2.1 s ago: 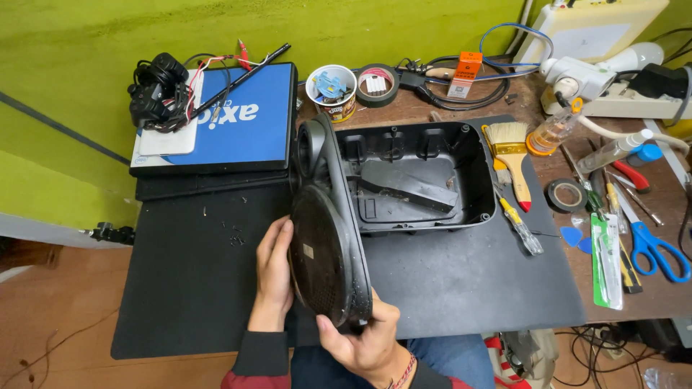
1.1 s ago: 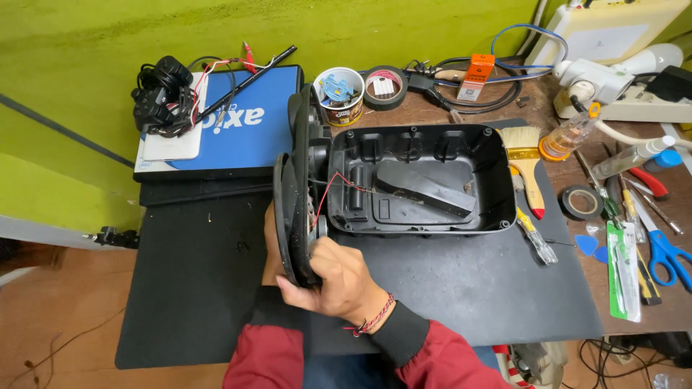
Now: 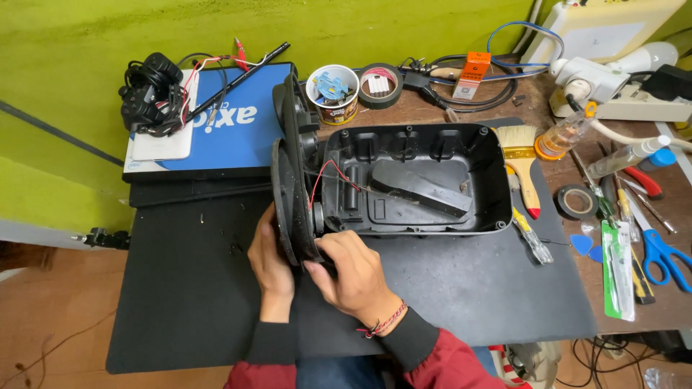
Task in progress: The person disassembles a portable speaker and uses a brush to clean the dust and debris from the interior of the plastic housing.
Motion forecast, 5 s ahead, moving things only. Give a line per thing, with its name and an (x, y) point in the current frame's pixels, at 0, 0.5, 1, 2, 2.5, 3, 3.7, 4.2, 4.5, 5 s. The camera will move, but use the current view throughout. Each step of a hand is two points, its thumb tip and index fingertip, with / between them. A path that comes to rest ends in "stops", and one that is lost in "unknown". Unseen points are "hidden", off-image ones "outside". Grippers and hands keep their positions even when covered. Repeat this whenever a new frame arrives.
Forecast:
round black speaker grille: (280, 203) (281, 205) (259, 199) (255, 211) (250, 214) (246, 207) stops
black plastic speaker housing: (415, 179) (415, 179) (411, 181) (408, 179) (409, 181) (401, 182) stops
left hand: (259, 223)/(278, 201) (351, 266)/(265, 235) (323, 260)/(289, 243) (327, 272)/(262, 239) (305, 288)/(226, 252) (343, 347)/(340, 351) (486, 279)/(474, 286) (507, 261)/(483, 274) (498, 259)/(491, 263) (516, 256)/(506, 258)
right hand: (308, 263)/(315, 241) (478, 220)/(511, 204) (497, 215)/(503, 179) (507, 213)/(510, 191) (507, 217)/(518, 195) (543, 220)/(525, 220) (532, 244)/(531, 237) (537, 229)/(545, 212) (550, 193)/(548, 186) (499, 162)/(495, 156)

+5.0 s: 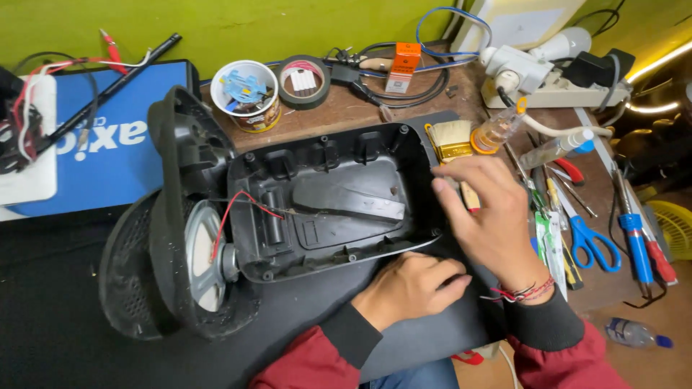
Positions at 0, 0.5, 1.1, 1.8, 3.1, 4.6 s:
wooden paintbrush with red tip: (455, 152) (455, 152) (455, 158) (486, 137) (331, 152) (382, 146)
left hand: (465, 275)/(455, 277) (470, 270)/(470, 261) (478, 271)/(469, 260) (463, 269)/(469, 256) (432, 242)/(432, 221) (438, 247)/(439, 227)
right hand: (440, 181)/(435, 173) (496, 202)/(498, 220) (476, 185)/(482, 177) (512, 156)/(520, 146) (311, 167)/(328, 161) (385, 112)/(392, 109)

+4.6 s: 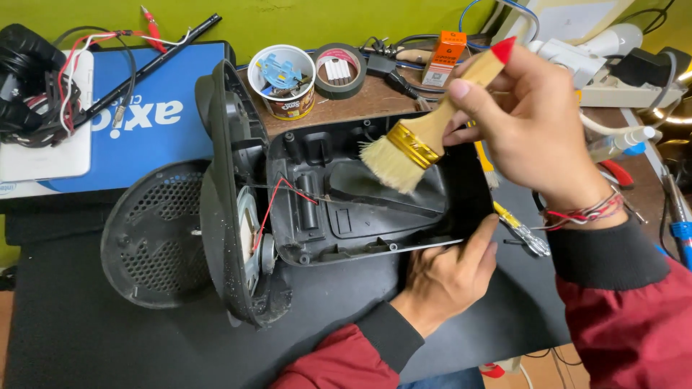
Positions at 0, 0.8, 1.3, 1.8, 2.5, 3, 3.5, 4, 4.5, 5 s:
wooden paintbrush with red tip: (427, 132) (378, 182) (348, 201) (314, 185) (330, 188) (358, 164) (424, 180) (400, 170) (472, 152) (433, 128)
left hand: (489, 239)/(492, 217) (489, 247)/(488, 228) (498, 255)/(484, 251) (485, 275)/(481, 266) (478, 266)/(474, 266) (487, 246)/(487, 207) (495, 244)/(492, 212) (493, 245)/(491, 212) (493, 242)/(495, 212) (476, 237)/(493, 209)
right hand: (451, 85)/(456, 84) (364, 159)/(388, 157) (331, 185)/(351, 188) (324, 151)/(343, 158) (325, 164)/(340, 164) (358, 149)/(375, 143) (419, 169)/(435, 165) (392, 150)/(419, 147) (481, 146)/(492, 137) (427, 138)/(448, 136)

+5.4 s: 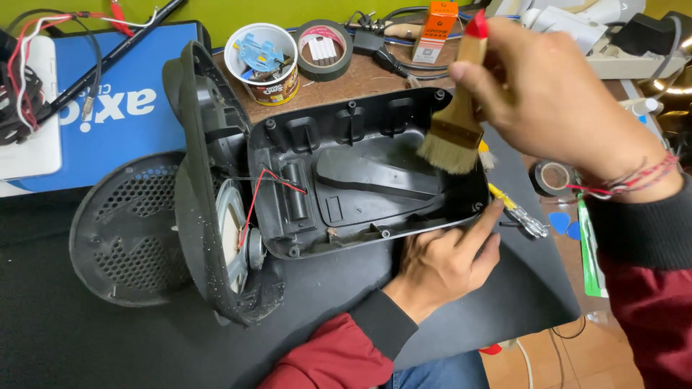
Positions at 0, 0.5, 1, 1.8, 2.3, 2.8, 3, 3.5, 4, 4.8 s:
wooden paintbrush with red tip: (460, 113) (419, 116) (428, 105) (428, 135) (291, 123) (269, 141) (272, 129) (288, 130) (323, 89) (338, 126)
left hand: (491, 229)/(500, 201) (488, 232)/(479, 195) (483, 232)/(481, 196) (479, 231)/(483, 194) (481, 241)/(468, 250) (484, 247)/(464, 251) (486, 245)/(464, 247) (493, 244)/(464, 241) (479, 234)/(475, 208) (480, 237)/(464, 250)
right hand: (458, 70)/(473, 61) (414, 135)/(436, 127) (427, 90)/(444, 96) (413, 121)/(432, 116) (293, 112)/(296, 104) (270, 149)/(276, 140) (276, 131)/(297, 125) (286, 142)/(304, 138) (343, 94)/(336, 74) (360, 95)/(367, 87)

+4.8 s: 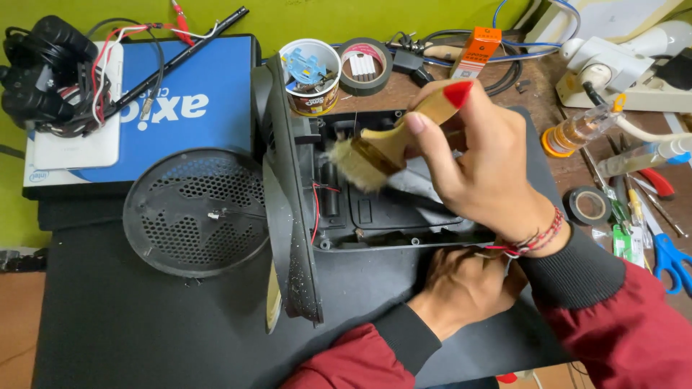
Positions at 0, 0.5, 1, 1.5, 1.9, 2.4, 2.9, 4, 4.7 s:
black speaker front panel with driver: (288, 191) (288, 191) (288, 191) (288, 191) (288, 191) (289, 198) (286, 203) stops
black plastic speaker housing: (405, 182) (405, 182) (405, 182) (405, 182) (426, 173) (415, 182) (412, 192) stops
wooden paintbrush with red tip: (389, 144) (345, 208) (449, 192) (480, 180) (478, 187) (481, 198) (427, 225) (392, 246) (453, 214)
left hand: (512, 261)/(495, 273) (497, 271)/(501, 240) (505, 255)/(526, 224) (391, 267)/(376, 239) (384, 274)/(379, 251) (380, 280)/(377, 269) (381, 282)/(378, 274) stops
right hand: (414, 116)/(421, 109) (337, 188)/(352, 192) (442, 178)/(462, 182) (530, 158)/(522, 160) (529, 171)/(525, 168) (538, 191)/(536, 183) (446, 243)/(446, 226) (390, 262)/(408, 253) (489, 212)/(484, 203)

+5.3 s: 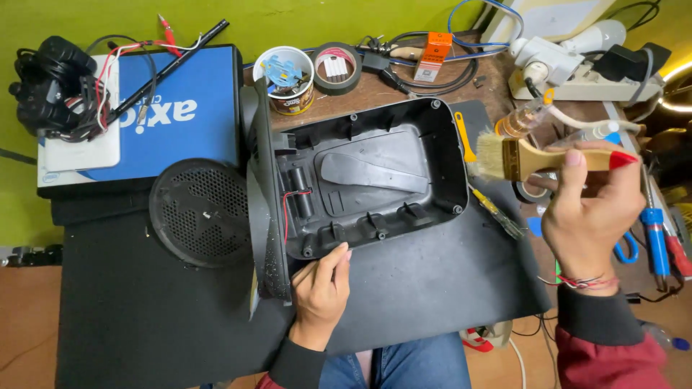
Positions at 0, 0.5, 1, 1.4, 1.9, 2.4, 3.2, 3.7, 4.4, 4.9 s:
wooden paintbrush with red tip: (530, 159) (543, 183) (532, 177) (530, 170) (527, 172) (482, 217) (486, 210) (487, 211) (484, 212) (498, 232)
left hand: (347, 252)/(343, 246) (357, 253)/(347, 248) (351, 259)/(347, 255) (349, 255)/(346, 253) (343, 238)/(339, 232) (485, 230)/(478, 220) (480, 213)/(482, 208) (482, 214)/(483, 209) (480, 218)/(480, 214) (491, 242)/(487, 246)
right hand: (579, 150)/(579, 154) (585, 184)/(591, 195) (567, 191)/(575, 207) (565, 189)/(557, 185) (535, 205)/(536, 187) (492, 251)/(507, 227) (510, 179)/(518, 152) (503, 164)/(500, 146) (520, 139)/(512, 133) (538, 158)/(530, 150)

